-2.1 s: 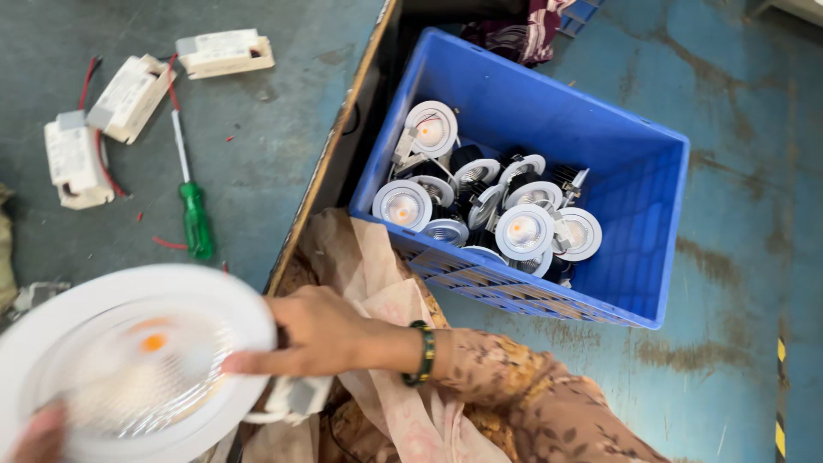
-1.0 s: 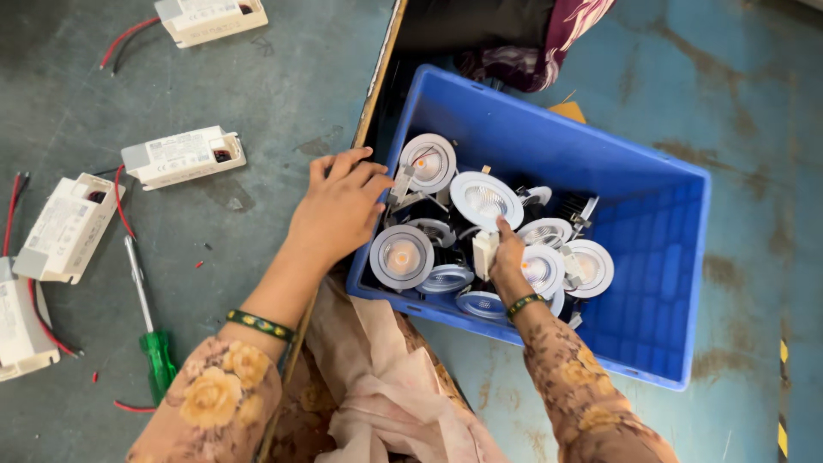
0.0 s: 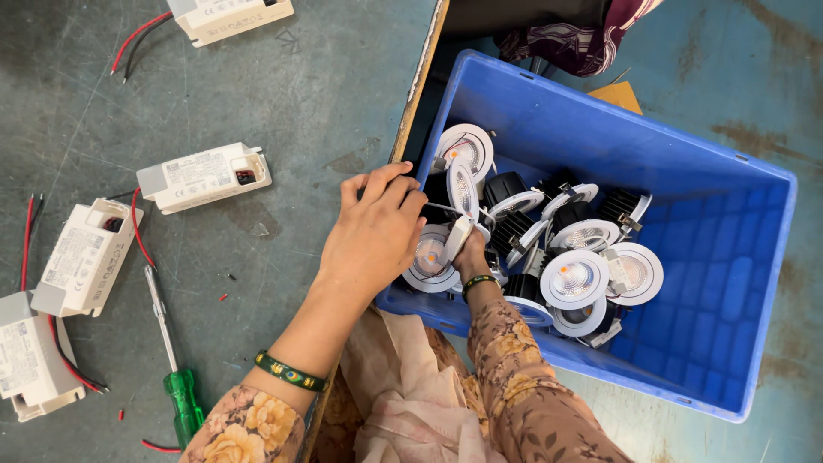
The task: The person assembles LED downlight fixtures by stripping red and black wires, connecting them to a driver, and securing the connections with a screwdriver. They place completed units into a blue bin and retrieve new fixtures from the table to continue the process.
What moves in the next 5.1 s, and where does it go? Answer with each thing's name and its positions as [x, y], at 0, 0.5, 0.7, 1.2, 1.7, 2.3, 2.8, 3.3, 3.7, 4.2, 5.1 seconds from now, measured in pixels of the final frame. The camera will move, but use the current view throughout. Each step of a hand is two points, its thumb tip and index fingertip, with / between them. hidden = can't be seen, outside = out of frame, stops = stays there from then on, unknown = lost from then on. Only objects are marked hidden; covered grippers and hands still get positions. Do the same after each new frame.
white downlight with attached driver: [462, 190] [460, 190] [460, 188] [454, 221] [454, 221] hidden hidden hidden hidden hidden hidden
left hand: [420, 223]/[419, 202] [419, 221]/[416, 201] [421, 218]/[415, 197] [437, 232]/[436, 216] outside [263, 461]/[265, 448] unknown
right hand: [472, 207]/[457, 213] [474, 207]/[455, 227] [472, 209]/[462, 217] outside outside [137, 165]/[132, 149] outside outside outside outside [180, 403]/[175, 378]

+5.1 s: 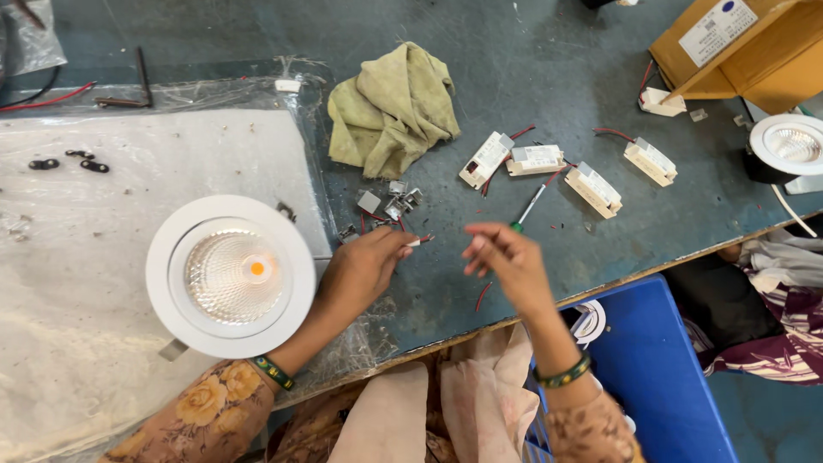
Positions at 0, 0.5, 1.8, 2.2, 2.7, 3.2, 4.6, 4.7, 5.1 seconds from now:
white downlight with black heat sink and loose cable: [231, 275] [244, 273] [245, 270] [253, 260] [251, 264] [250, 261] [247, 263] stops
left hand: [407, 250]/[413, 240] [410, 255]/[420, 244] [426, 266]/[423, 264] [426, 270]/[430, 260] [432, 274]/[424, 267] [430, 277]/[427, 269] [429, 275]/[428, 273] [434, 277]/[428, 272] [428, 286]/[425, 278]
right hand: [478, 240]/[468, 229] [441, 257]/[439, 247] [442, 270]/[451, 261] [440, 276]/[437, 279] [452, 285]/[451, 281] [440, 283]/[433, 287] [451, 301]/[444, 301] [467, 299]/[454, 305] [446, 282]/[447, 272]

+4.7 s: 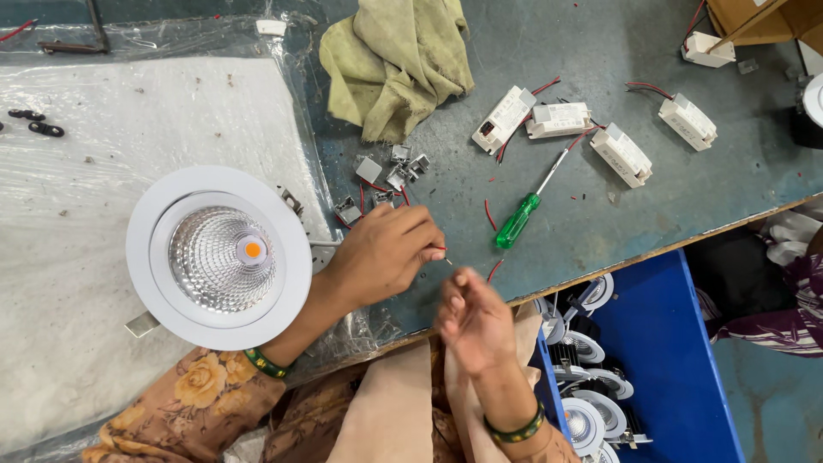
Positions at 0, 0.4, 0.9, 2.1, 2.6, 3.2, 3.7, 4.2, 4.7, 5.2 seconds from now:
right hand: [475, 275]/[461, 281] [454, 258]/[456, 248] [445, 256]/[450, 258] [446, 255]/[452, 253] [451, 278]/[446, 278] [447, 249]/[450, 242] [442, 259]/[445, 262] [460, 292]/[450, 298] [452, 246]/[449, 240] [444, 259]/[438, 266]

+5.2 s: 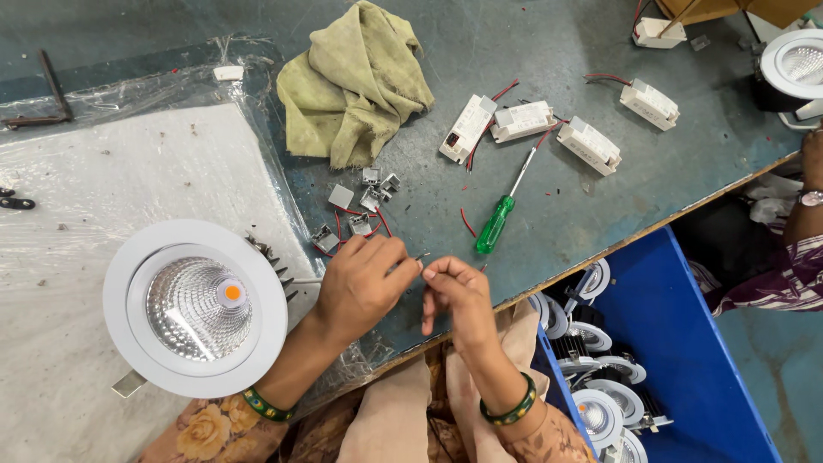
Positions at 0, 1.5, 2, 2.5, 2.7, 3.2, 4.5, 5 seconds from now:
white LED driver box: [468, 129] [468, 129] [468, 129] [470, 135] [472, 117] [450, 294] [440, 290] [440, 290]
green-handled screwdriver: [508, 201] [508, 201] [508, 201] [508, 201] [508, 201] [508, 201] [494, 257] [476, 265]
left hand: [410, 272]/[411, 267] [415, 261]/[409, 259] [420, 278]/[416, 273] [416, 264]/[412, 256] [411, 247]/[407, 237] [407, 247]/[407, 236] [401, 285]/[398, 278] [403, 281]/[398, 277]
right hand: [431, 271]/[426, 279] [450, 261]/[446, 263] [445, 253]/[444, 248] [489, 129]/[454, 114] [492, 122]/[465, 95] [461, 316]/[450, 273] [538, 258]/[586, 220] [513, 274]/[557, 240]

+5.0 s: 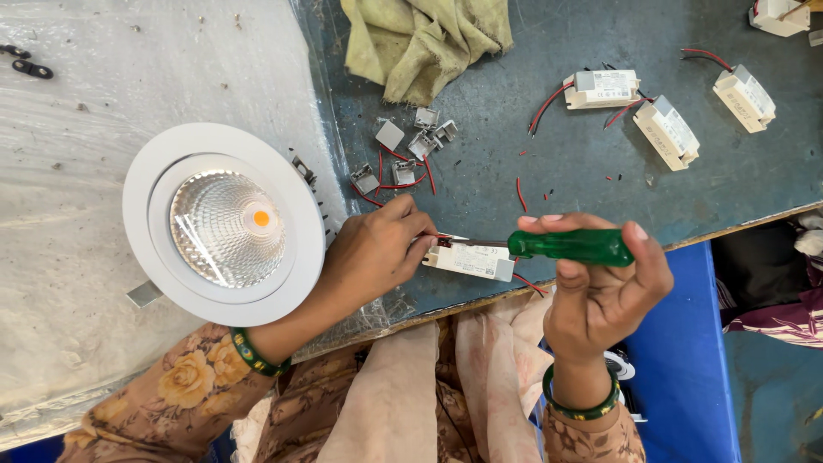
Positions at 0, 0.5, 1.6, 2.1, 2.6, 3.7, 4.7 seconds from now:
white downlight with black heat sink and loose cable: [224, 224] [226, 222] [218, 220] [218, 219] [223, 217] [220, 212] [195, 226]
green-handled screwdriver: [534, 244] [518, 251] [513, 263] [543, 260] [525, 260] [535, 244] [534, 242]
right hand: [567, 261]/[631, 235] [540, 267]/[592, 244] [528, 271]/[562, 262] [575, 282]/[635, 266] [546, 276]/[603, 259] [550, 255]/[610, 221] [548, 260]/[601, 229]

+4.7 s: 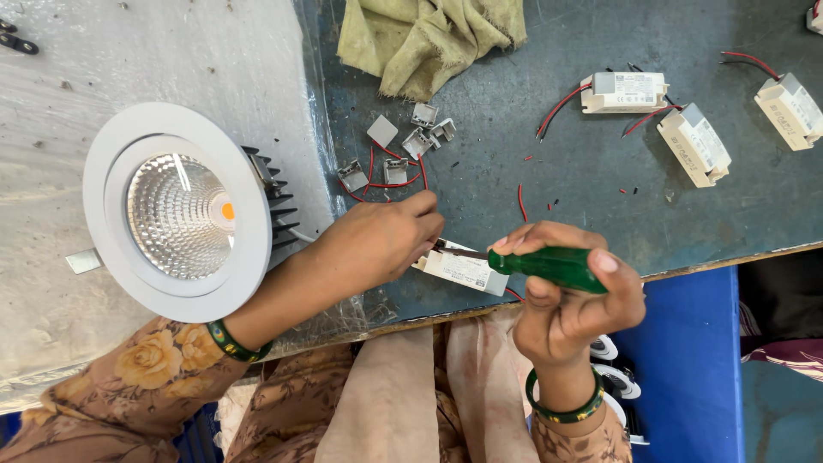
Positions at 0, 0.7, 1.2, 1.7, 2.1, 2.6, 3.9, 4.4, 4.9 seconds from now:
green-handled screwdriver: [517, 262] [500, 265] [505, 269] [509, 274] [509, 274] [508, 270] [536, 197] stops
small grey terminal cap: [395, 171] [395, 171] [395, 171] [395, 171] [395, 171] [395, 171] [401, 173] [463, 240] [446, 248]
left hand: [430, 250]/[422, 237] [416, 247]/[424, 237] [424, 257]/[418, 240] [413, 256]/[418, 247] [417, 258]/[420, 243] [412, 259]/[418, 248] [396, 199]/[403, 159] [421, 255]/[441, 243] [418, 250]/[433, 213]
right hand: [534, 282]/[594, 254] [505, 268]/[549, 255] [514, 281]/[557, 260] [517, 294]/[568, 276] [524, 307]/[566, 280] [523, 296]/[563, 271] [526, 216]/[539, 214] [494, 236]/[473, 211] [451, 264]/[453, 233]

